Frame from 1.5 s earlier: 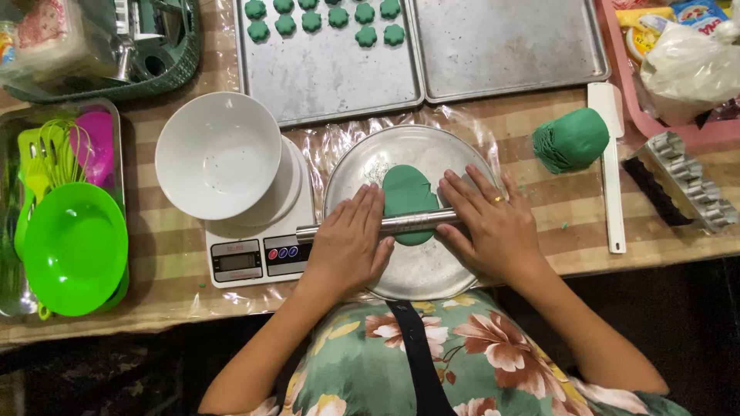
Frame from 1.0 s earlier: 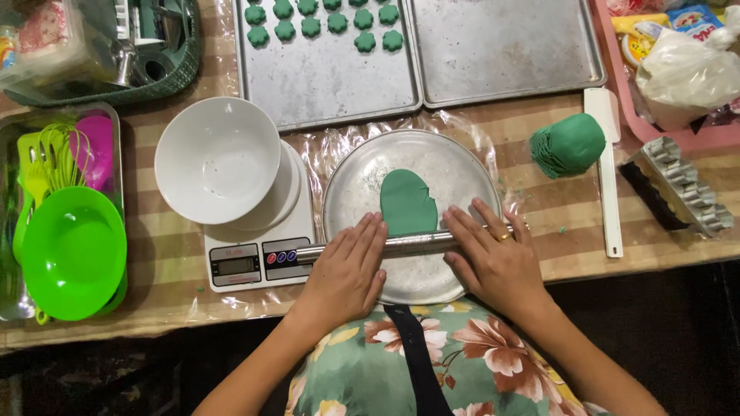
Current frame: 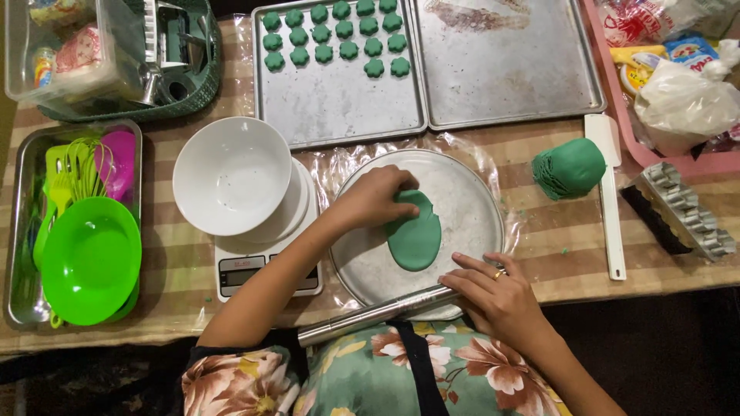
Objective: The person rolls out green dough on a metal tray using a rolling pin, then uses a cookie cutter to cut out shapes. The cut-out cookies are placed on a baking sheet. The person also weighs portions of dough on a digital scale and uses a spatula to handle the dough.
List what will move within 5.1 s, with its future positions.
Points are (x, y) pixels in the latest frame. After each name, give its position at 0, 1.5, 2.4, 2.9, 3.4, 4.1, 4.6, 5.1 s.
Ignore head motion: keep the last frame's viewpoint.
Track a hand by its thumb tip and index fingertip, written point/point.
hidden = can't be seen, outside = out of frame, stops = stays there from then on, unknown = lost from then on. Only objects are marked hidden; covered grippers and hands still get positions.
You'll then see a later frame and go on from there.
steel rolling pin: (402, 304) (420, 204) (424, 169) (424, 185) (425, 213) (426, 240) (431, 259) (416, 289)
rolled green dough sheet: (413, 230) (415, 203) stops
left hand: (418, 212)/(414, 192) (412, 220)/(390, 171) (391, 123)/(388, 103) (399, 158)/(392, 137) (393, 211)/(383, 184) (386, 269)/(384, 228) (411, 186)/(416, 163) (418, 178)/(416, 168)
right hand: (455, 292)/(444, 279) (444, 209)/(455, 166) (441, 137)/(443, 100) (441, 177)/(443, 145) (447, 234)/(458, 192) (464, 278)/(459, 238) (456, 275)/(455, 250) (450, 292)/(449, 277)

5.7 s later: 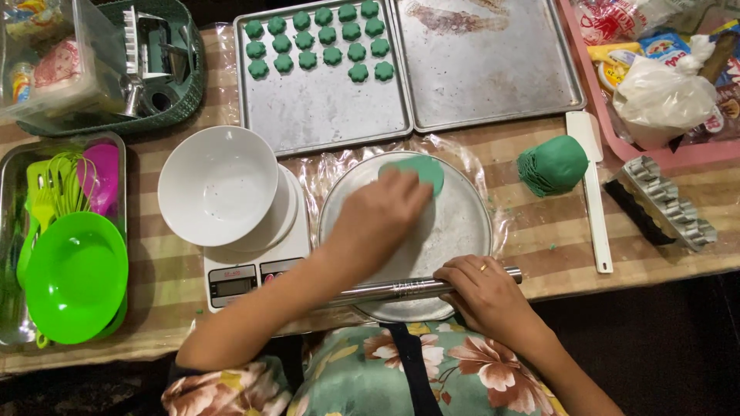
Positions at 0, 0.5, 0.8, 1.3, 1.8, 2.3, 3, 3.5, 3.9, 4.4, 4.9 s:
steel rolling pin: (408, 288) (426, 226) (420, 181) (418, 184) (415, 201) (416, 226) (420, 271) (421, 286) (421, 290) (420, 290) (424, 228)
rolled green dough sheet: (416, 179) (407, 207) (407, 207) (407, 207) (407, 207) (407, 207) (407, 207) (410, 214) (408, 214) (411, 197) (409, 221)
left hand: (395, 199)/(420, 192) (378, 253)/(382, 226) (379, 199)/(376, 179) (390, 158)/(390, 132) (391, 191)/(384, 163) (391, 233)/(385, 193) (397, 259)/(408, 245) (394, 174)/(411, 160) (409, 184)/(411, 170) (416, 226)/(422, 236) (384, 258)/(391, 228)
right hand: (442, 291)/(439, 276) (461, 236)/(459, 217) (447, 191)/(448, 172) (433, 149)/(433, 129) (434, 187)/(432, 158) (438, 239)/(441, 196) (439, 281)/(435, 252) (447, 287)/(436, 271) (449, 290)/(434, 274) (446, 288)/(435, 274) (458, 243)/(442, 218)

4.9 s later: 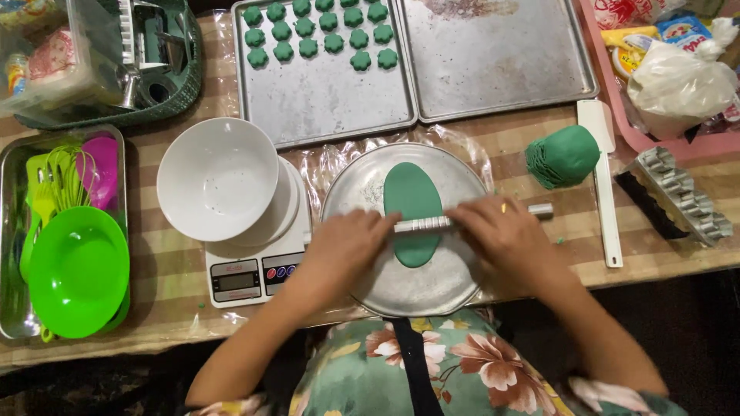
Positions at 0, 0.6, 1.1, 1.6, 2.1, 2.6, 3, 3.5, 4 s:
steel rolling pin: (428, 223) (421, 187) (420, 214) (421, 236) (426, 261) (422, 289) (425, 291) stops
left hand: (387, 254)/(394, 223) (393, 160)/(384, 141) (396, 215)/(387, 176) (391, 260)/(389, 213) (385, 294)/(396, 262) (405, 186)/(411, 159) (420, 190)/(416, 170) (435, 192)/(436, 182) (417, 320)/(411, 271)
right hand: (463, 238)/(446, 213) (432, 158)/(428, 131) (438, 213)/(435, 176) (445, 251)/(441, 211) (455, 285)/(446, 254) (464, 297)/(442, 286) (460, 295)/(434, 281) stops

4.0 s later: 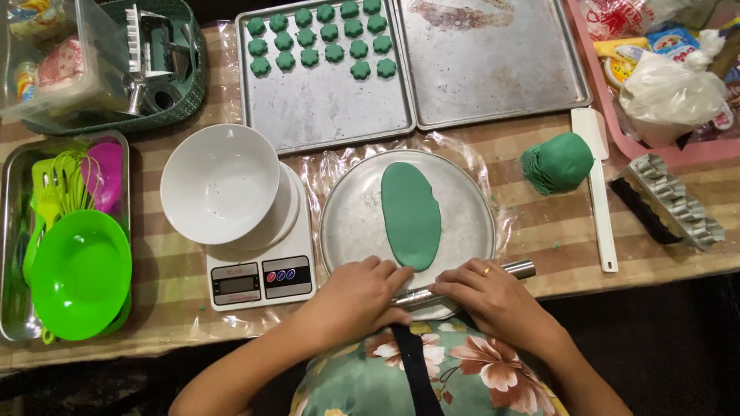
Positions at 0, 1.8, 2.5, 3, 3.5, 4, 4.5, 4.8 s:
steel rolling pin: (424, 294) (41, 222) (44, 233) stops
metal cookie cutter with black handle: (667, 202) (669, 201) (572, 187) (418, 210) (413, 211) stops
left hand: (414, 320)/(408, 273) (47, 258)/(40, 234) (398, 276)/(405, 262) (403, 275)/(408, 265) (403, 275)/(408, 266) (410, 268)/(408, 253) (411, 260)/(412, 245) (411, 261)/(412, 246)
right hand: (462, 296)/(433, 286) (626, 227)/(625, 198) (587, 214)/(594, 193) (430, 211)/(427, 200) (425, 208)/(420, 200) (417, 200)/(413, 194) (410, 188)/(407, 186) (412, 187)/(410, 185)

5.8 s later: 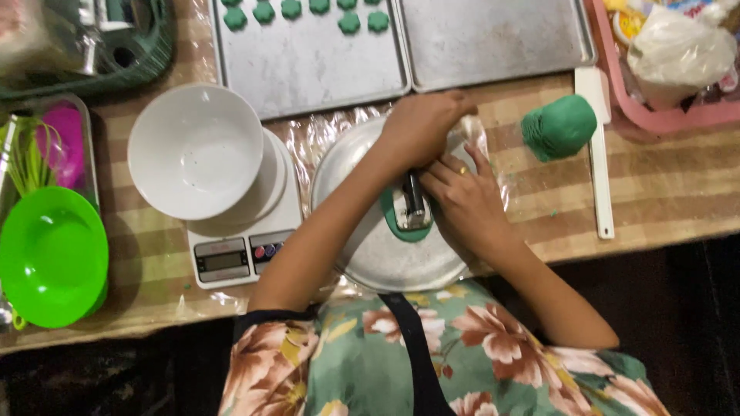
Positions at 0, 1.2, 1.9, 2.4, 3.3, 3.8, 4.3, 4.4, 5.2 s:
jagged green dough scrap: hidden hidden hidden hidden (451, 149) (482, 79) (539, 135) (538, 160) (538, 160)
left hand: (439, 118)/(474, 110) (432, 123)/(465, 117) (433, 130)/(468, 116) (436, 130)/(476, 114) (447, 123)/(477, 109) (431, 116)/(475, 52) (429, 128)/(474, 98) (434, 123)/(476, 105) (403, 123)/(413, 112)
right hand: (424, 186)/(419, 184) (416, 219)/(400, 198) (440, 210)/(430, 183) (431, 217)/(436, 158) (444, 166)/(454, 143) (467, 88)/(465, 70) (548, 139)/(565, 104) (492, 185)/(475, 161) (431, 224)/(396, 199)

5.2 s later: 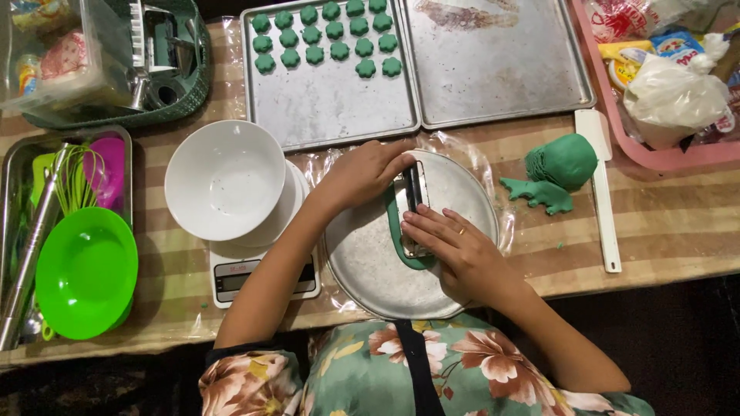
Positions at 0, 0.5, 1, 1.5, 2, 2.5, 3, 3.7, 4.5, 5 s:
rolled green dough sheet: (395, 225) (393, 223) (393, 227) (393, 229) (396, 237) (393, 246) (404, 294) (560, 224) (543, 229) hidden
metal cookie cutter with black handle: (413, 208) (412, 208) (412, 206) (412, 207) (410, 205) (409, 205) (410, 205) (409, 201) (410, 208) (464, 192)
left hand: (409, 156)/(419, 146) (381, 194)/(377, 183) (359, 214)/(361, 202) (379, 187)/(379, 177) (411, 271)/(393, 211) (402, 267)/(385, 243) (406, 307)/(404, 284) (532, 209)/(543, 180) (400, 288)/(384, 231) (402, 288)/(384, 230)
right hand: (435, 251)/(401, 226) (437, 249)/(399, 226) (438, 246)/(400, 224) (439, 248)/(401, 226) (437, 251)/(397, 226) (437, 249)/(398, 226) (436, 246)/(399, 226) (440, 276)/(439, 265) (401, 194)/(392, 154) (473, 171)/(473, 118)

